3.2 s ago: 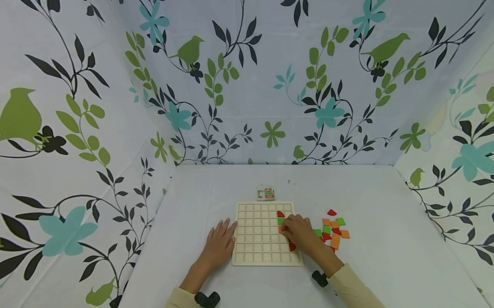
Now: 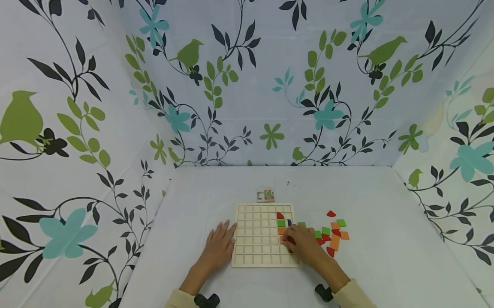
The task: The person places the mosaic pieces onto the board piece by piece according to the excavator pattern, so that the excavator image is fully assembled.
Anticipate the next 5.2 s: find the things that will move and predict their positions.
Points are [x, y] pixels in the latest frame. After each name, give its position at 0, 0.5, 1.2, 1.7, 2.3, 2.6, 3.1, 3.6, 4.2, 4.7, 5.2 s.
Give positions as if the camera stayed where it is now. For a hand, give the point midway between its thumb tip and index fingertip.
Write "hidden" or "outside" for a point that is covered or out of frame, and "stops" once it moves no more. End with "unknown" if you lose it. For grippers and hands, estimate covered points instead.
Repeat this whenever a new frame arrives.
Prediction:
green square tile: [302, 225] [302, 225] [302, 223] [300, 223] [296, 233] [284, 244] [283, 249] stops
right hand: [278, 242] [278, 241] [296, 222] [293, 223] [289, 232] [279, 245] [278, 251] [279, 252] [319, 221] [326, 221] [325, 221]

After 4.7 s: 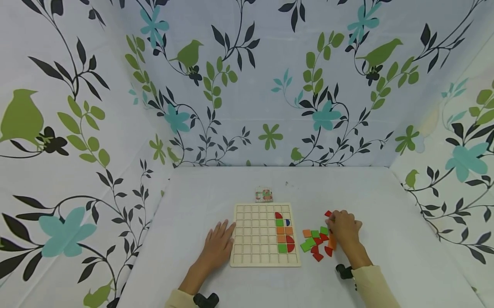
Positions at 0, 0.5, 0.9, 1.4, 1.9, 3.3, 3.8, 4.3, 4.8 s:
orange square tile: [330, 222] [328, 221] [322, 220] [315, 218] [302, 207] [271, 215] stops
right hand: [324, 221] [323, 221] [317, 218] [310, 217] [296, 208] [269, 216] [313, 211] [323, 215] [317, 213]

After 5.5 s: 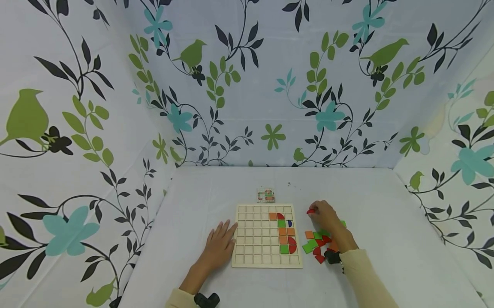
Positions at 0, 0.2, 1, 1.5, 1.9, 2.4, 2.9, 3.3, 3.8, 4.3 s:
red quarter-circle tile: [311, 211] [306, 211] [275, 222] stops
green square tile: [343, 223] [343, 223] [343, 223] [343, 223] [343, 223] [342, 223] [341, 223] [332, 221] [323, 219] [304, 218]
right hand: [305, 212] [299, 211] [269, 226] [268, 227] [271, 226] [312, 216] [335, 221] [326, 220] [316, 218] [299, 217]

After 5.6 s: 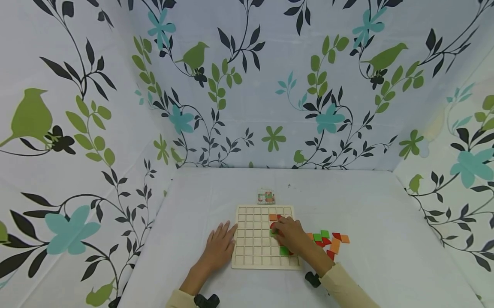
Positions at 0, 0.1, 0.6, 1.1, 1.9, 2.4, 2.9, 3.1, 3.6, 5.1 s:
green square tile: [325, 234] [325, 234] [322, 230] [319, 226] [316, 225] [300, 221] [281, 230] [275, 238] stops
right hand: [268, 235] [269, 235] [308, 226] [313, 228] [310, 225] [294, 221] [277, 230] [270, 238] [269, 244] [298, 234]

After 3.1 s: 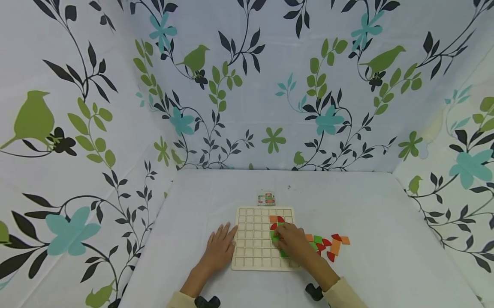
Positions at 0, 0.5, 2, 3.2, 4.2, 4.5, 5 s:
orange square tile: [310, 238] [310, 238] [305, 236] [274, 251] stops
right hand: [270, 240] [269, 245] [299, 236] [268, 250] [295, 238] [326, 231] [323, 231]

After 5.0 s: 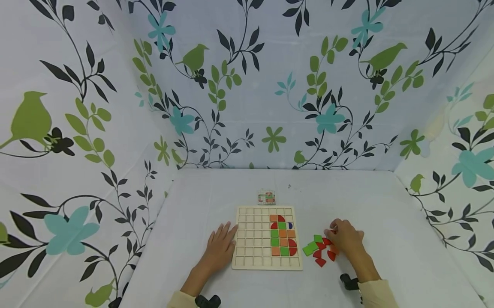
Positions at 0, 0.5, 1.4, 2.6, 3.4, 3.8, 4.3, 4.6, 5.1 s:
red quarter-circle tile: [333, 231] [328, 229] [303, 216] [266, 218] stops
green square tile: [313, 246] [313, 246] [313, 246] [313, 246] [313, 246] [312, 238] [310, 233] [310, 233] [307, 228]
right hand: [324, 231] [321, 227] [298, 216] [261, 220] [306, 233] [311, 235] [306, 233] [304, 233] [300, 228]

